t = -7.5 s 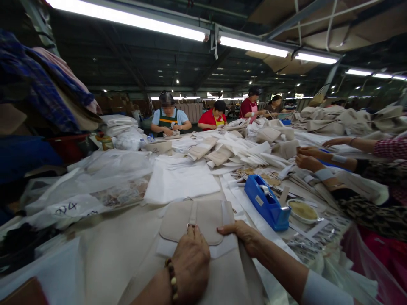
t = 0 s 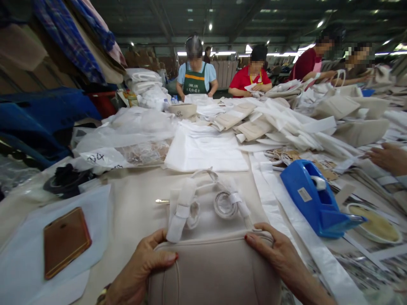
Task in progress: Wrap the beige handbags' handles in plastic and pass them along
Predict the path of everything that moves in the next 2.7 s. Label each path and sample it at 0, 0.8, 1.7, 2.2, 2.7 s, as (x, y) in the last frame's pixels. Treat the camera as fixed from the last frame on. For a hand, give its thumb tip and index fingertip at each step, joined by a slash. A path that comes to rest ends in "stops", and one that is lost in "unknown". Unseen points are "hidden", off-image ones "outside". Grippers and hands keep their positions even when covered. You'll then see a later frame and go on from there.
beige handbag with coiled straps: (213, 264) (219, 260) (220, 232) (225, 228) (229, 225)
left hand: (180, 250)/(182, 235) (178, 208)/(172, 204) unknown
right hand: (244, 229)/(246, 232) (240, 222)/(246, 229) (237, 224)/(243, 224) (389, 229)/(377, 225) (276, 194)/(280, 201)

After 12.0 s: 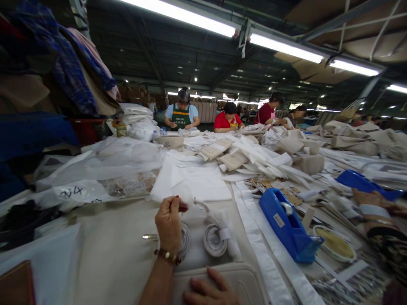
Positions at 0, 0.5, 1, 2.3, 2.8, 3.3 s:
beige handbag with coiled straps: hidden (201, 287) (200, 297) outside outside outside
translucent plastic wrapping strip: (183, 195) (205, 289) outside outside outside outside
left hand: (178, 196)/(180, 201) (194, 288)/(205, 287) outside outside outside outside

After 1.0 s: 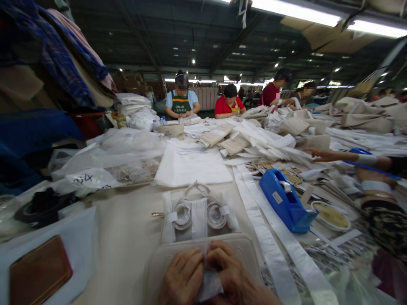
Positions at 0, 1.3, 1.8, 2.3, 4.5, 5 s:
beige handbag with coiled straps: (202, 258) (202, 270) (201, 271) (201, 273) (202, 272) (203, 270)
translucent plastic wrapping strip: (207, 267) (204, 268) (205, 274) (207, 275) (206, 270) (206, 270)
left hand: (196, 276)/(207, 266) outside/(212, 284) outside/(212, 289) outside/(211, 295) outside/(214, 278) outside/(214, 277)

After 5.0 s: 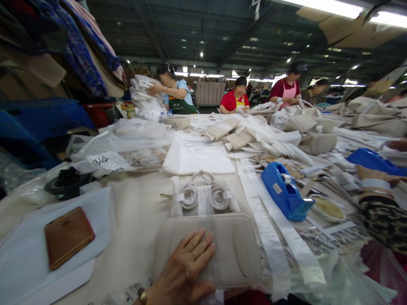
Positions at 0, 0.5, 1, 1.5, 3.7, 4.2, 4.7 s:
beige handbag with coiled straps: (206, 241) (207, 239) (204, 238) (205, 236) hidden hidden (204, 232)
translucent plastic wrapping strip: (209, 241) (208, 252) (210, 245) (209, 237) hidden hidden (208, 223)
small piece of clear tape: hidden hidden hidden hidden (306, 190) (317, 218) (315, 230)
left hand: (206, 286)/(215, 246) (210, 277)/(217, 246) (210, 262)/(216, 254) (205, 258)/(215, 247) unknown

